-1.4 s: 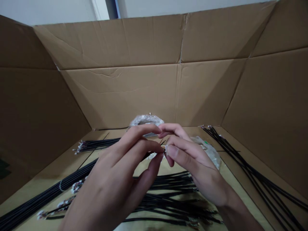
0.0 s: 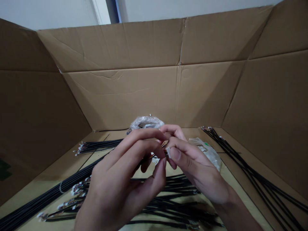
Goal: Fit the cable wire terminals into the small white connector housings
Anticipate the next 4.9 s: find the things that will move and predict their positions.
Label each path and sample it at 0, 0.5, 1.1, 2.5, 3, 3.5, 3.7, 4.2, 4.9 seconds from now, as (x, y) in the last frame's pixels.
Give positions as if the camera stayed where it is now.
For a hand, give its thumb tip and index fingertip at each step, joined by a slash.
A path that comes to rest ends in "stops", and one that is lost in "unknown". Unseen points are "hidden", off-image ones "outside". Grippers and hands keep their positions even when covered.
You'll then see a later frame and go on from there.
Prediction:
black cable with colored wire ends: (147, 158) (146, 159) (148, 157) (148, 158) (147, 158) (150, 156) (151, 156) (151, 153) (165, 147)
small white connector housing: (168, 152) (165, 153) (163, 155) (162, 155) (161, 155) (162, 155) (163, 155) (164, 153) (171, 150)
left hand: (155, 155)/(162, 159) (153, 154)/(160, 162) (152, 157)/(158, 164) (148, 157)/(156, 166) (149, 158)/(156, 168) (151, 156)/(158, 164) (151, 156)/(160, 162) (150, 154)/(161, 158) (156, 152)/(165, 152)
right hand: (170, 145)/(175, 174) (166, 146)/(171, 172) (161, 155)/(160, 171) (158, 159)/(158, 156) (157, 159)/(157, 156) (157, 161)/(155, 154) (158, 161)/(156, 155) (157, 158)/(158, 152) (168, 146)/(170, 159)

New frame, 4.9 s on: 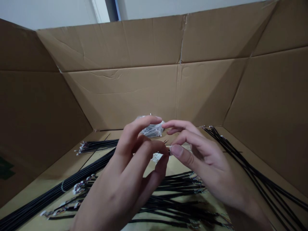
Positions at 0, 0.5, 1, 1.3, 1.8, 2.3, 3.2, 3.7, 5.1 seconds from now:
right hand: (168, 146)/(170, 159) (168, 144)/(165, 159) (167, 147)/(166, 162) (166, 145)/(164, 159) (167, 145)/(165, 160) (169, 147)/(164, 161) (166, 150)/(159, 161) (169, 144)/(159, 147) (170, 144)/(159, 148)

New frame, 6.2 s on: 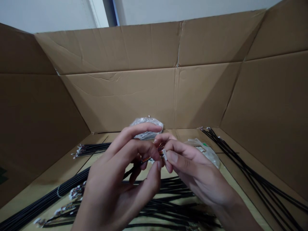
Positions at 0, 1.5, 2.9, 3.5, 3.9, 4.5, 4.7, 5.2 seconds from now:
black cable with colored wire ends: (135, 169) (144, 164) (164, 155) (168, 155) (168, 155) (166, 153) stops
small white connector housing: (165, 155) (168, 161) (173, 162) (173, 163) (173, 163) (172, 158) stops
left hand: (150, 154)/(159, 162) (150, 158)/(159, 168) (154, 160)/(162, 166) (156, 162)/(167, 161) (154, 162)/(165, 162) (151, 165)/(166, 166) (151, 165)/(165, 165) (154, 163)/(166, 166)
right hand: (164, 150)/(171, 170) (169, 165)/(167, 158) (173, 161)/(171, 160) (176, 161)/(170, 161) (171, 164)/(169, 161) (170, 159)/(172, 176) (171, 158)/(174, 179) (169, 156)/(176, 179)

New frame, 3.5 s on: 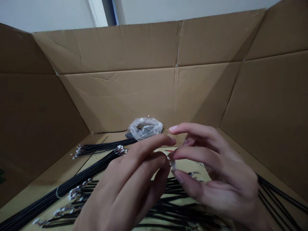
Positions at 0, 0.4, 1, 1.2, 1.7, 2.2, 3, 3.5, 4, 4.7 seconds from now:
black cable with colored wire ends: (168, 157) (169, 156) (166, 155) (167, 155) (166, 155) (163, 152) (161, 152) (163, 151) (162, 152) (166, 158)
small white connector housing: (173, 165) (173, 165) (172, 159) (172, 160) (172, 159) (168, 157) (164, 154) (168, 151) (169, 155) (170, 161)
left hand: (156, 163)/(167, 162) (154, 163)/(165, 163) (151, 167)/(166, 167) (151, 166)/(165, 167) (154, 165)/(166, 167) (153, 162)/(163, 166) (153, 157)/(160, 162) (151, 155)/(162, 154) (146, 159)/(160, 157) (148, 166)/(166, 160)
right hand: (176, 162)/(170, 163) (171, 165)/(169, 162) (170, 160)/(173, 178) (172, 160)/(175, 181) (170, 157)/(176, 180) (166, 156)/(173, 170) (162, 152)/(159, 168) (164, 149)/(167, 168) (166, 162)/(164, 153) (167, 164)/(169, 164)

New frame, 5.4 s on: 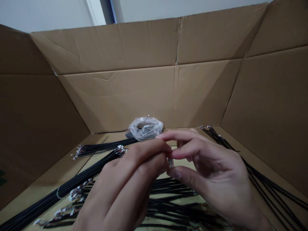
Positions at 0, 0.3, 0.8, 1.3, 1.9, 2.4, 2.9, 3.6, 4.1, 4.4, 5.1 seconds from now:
black cable with colored wire ends: (167, 159) (164, 161) (162, 168) (163, 162) (162, 158) (161, 158) (139, 172) (144, 173) (147, 174) (149, 175) (151, 182)
small white connector housing: (171, 163) (170, 166) (170, 171) (179, 166) (177, 157) (176, 156) (173, 151) (170, 154) (170, 161) (170, 158) (174, 160)
left hand: (138, 177)/(167, 161) (138, 175)/(164, 164) (143, 179)/(162, 172) (150, 169)/(163, 170) (153, 164)/(166, 161) (158, 159)/(165, 159) (148, 155)/(152, 148) unknown
right hand: (167, 170)/(171, 169) (167, 171)/(171, 171) (163, 178)/(168, 175) (177, 164)/(169, 161) (174, 155)/(166, 151) (172, 154)/(167, 153) (171, 151)/(166, 150) (172, 155)/(163, 152) (172, 168)/(162, 158) (171, 160)/(163, 158) (170, 155)/(160, 143)

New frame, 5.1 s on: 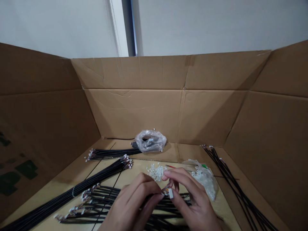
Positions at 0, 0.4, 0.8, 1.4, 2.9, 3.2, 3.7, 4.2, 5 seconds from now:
black cable with colored wire ends: (150, 197) (154, 196) (146, 192) (146, 174) outside stops
small white connector housing: (170, 193) (171, 196) (166, 189) (161, 175) hidden hidden hidden outside outside
small white connector housing: hidden hidden hidden hidden hidden hidden hidden (164, 179) (173, 175)
left hand: (159, 195)/(160, 196) (159, 196)/(162, 195) (153, 188)/(161, 189) (161, 181)/(160, 178) (162, 178)/(161, 170) (162, 178)/(161, 170) (161, 178)/(161, 170) (166, 181)/(166, 172) (169, 178)/(168, 167)
right hand: (168, 186)/(161, 178) (167, 188)/(162, 189) (164, 185)/(165, 193) (163, 178)/(163, 182) outside outside outside outside (138, 230)/(140, 218)

